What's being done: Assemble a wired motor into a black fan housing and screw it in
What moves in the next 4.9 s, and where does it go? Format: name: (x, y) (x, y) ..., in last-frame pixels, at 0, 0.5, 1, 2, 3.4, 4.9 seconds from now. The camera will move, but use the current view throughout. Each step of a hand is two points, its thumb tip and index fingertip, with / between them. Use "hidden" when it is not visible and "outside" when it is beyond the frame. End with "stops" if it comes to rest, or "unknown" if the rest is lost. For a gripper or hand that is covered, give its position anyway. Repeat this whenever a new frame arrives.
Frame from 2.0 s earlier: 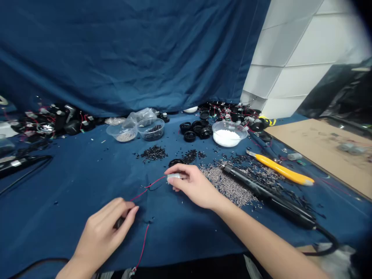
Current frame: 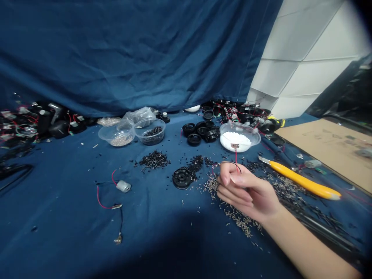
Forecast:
small silver motor with red and black wires: (231, 177) (228, 175) (224, 177) (110, 169) (165, 200) (171, 203)
right hand: (229, 177)/(229, 185) (226, 175)/(224, 181) (216, 188)/(204, 168) (184, 269)/(169, 223) (229, 140)/(232, 139) (179, 193)/(180, 200)

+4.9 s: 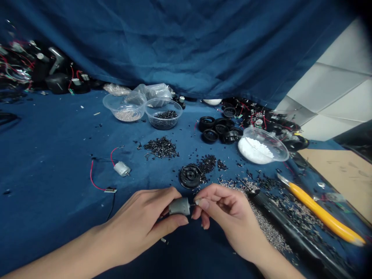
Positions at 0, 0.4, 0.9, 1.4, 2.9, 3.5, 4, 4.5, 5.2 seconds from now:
small silver motor with red and black wires: (180, 207) (180, 208) (181, 222) (178, 236) (170, 233) (182, 207) (176, 200) (179, 203) (181, 202)
tiny white plastic gear: (196, 203) (178, 181) hidden hidden hidden hidden hidden hidden hidden
left hand: (185, 215)/(184, 214) (184, 216)/(179, 215) (185, 232)/(173, 228) (177, 245)/(171, 236) (180, 248)/(168, 237) (190, 209)/(181, 202) (179, 211)/(177, 202) (176, 208)/(178, 200) (187, 214)/(184, 206)
right hand: (196, 201)/(195, 209) (196, 207)/(197, 217) (198, 203)/(192, 203) (199, 217)/(195, 227) (135, 178)/(139, 191) (202, 204)/(197, 206) (190, 213)/(189, 211) (184, 209)/(188, 207) (197, 207)/(198, 220)

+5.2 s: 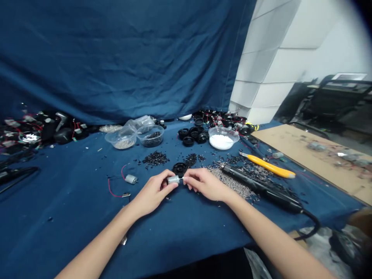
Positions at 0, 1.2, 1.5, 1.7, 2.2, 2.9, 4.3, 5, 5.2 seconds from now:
small silver motor with red and black wires: (174, 180) (180, 188) (180, 184) (181, 186) (178, 182) stops
left hand: (178, 183)/(177, 183) (187, 193)/(185, 193) (187, 190)/(184, 191) (186, 186)/(183, 190) (183, 185)/(182, 188) (182, 183)/(182, 188) (179, 184)/(180, 185) (181, 184)/(183, 185) (182, 184)/(183, 186)
right hand: (183, 178)/(187, 187) (189, 193)/(195, 199) (188, 186)/(198, 195) (187, 180)/(199, 191) (182, 177)/(195, 188) (181, 175)/(191, 186) (184, 173)/(195, 183) (183, 175)/(193, 187) (182, 176)/(193, 188)

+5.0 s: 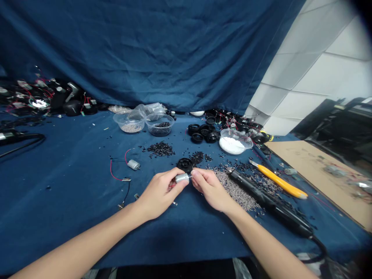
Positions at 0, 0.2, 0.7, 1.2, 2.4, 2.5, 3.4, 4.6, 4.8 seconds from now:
small silver motor with red and black wires: (182, 178) (182, 178) (181, 179) (177, 185) (182, 179) (183, 179) (181, 185) (182, 198) (183, 203)
left hand: (187, 180)/(188, 181) (188, 180)/(188, 183) (188, 181)/(186, 185) (185, 186)/(181, 194) (191, 180)/(186, 189) (192, 180)/(187, 187) (188, 189)/(184, 181) (175, 193)/(172, 208) (183, 189)/(175, 205)
right hand: (191, 171)/(199, 186) (190, 172)/(199, 187) (189, 176)/(198, 190) (185, 187)/(190, 200) (188, 185)/(191, 195) (191, 182)/(192, 194) (197, 182)/(198, 194) (181, 168)/(173, 189) (174, 175)/(171, 193)

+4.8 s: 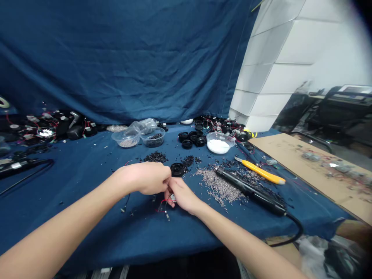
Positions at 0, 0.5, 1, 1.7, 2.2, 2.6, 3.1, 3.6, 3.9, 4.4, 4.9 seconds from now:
small silver motor with red and black wires: (172, 198) (177, 193) (177, 193) (178, 193) (176, 193) (174, 193) (172, 198) (174, 192) (176, 192) (174, 190) (182, 196)
left hand: (170, 185)/(164, 198) (167, 205)/(171, 182) (177, 175)/(178, 179) (166, 167)/(169, 167) (180, 193)/(170, 198) (179, 188)/(177, 189) (178, 196)/(181, 195) (178, 188)/(183, 187) (178, 189)/(182, 187) (183, 195)/(182, 194) (186, 201)/(188, 199)
right hand: (164, 177)/(164, 192) (166, 173)/(164, 185) (164, 177)/(163, 188) (162, 183)/(164, 188) (164, 178)/(168, 184) (171, 182)/(175, 191) (171, 195)/(170, 201) (174, 188)/(174, 198) (174, 188)/(175, 198) (170, 187)/(180, 196) (166, 195)/(179, 201)

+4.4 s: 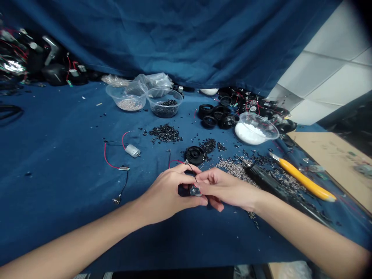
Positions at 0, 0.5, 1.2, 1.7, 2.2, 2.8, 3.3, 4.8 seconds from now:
small silver motor with red and black wires: (194, 191) (207, 204) (197, 195) (198, 195) (196, 196) (192, 202) (190, 204) (200, 205)
left hand: (207, 202)/(206, 200) (212, 212)/(215, 210) (204, 173)/(208, 180) (210, 171)/(206, 167) (209, 174)/(209, 170) (207, 180)/(204, 171) (206, 181)/(207, 174) (215, 196)/(218, 177)
right hand: (190, 187)/(201, 201) (182, 197)/(199, 209) (185, 189)/(190, 193) (190, 188)/(189, 193) (188, 188)/(193, 202) (178, 196)/(181, 203) (179, 195)/(174, 197) (192, 203)/(199, 209)

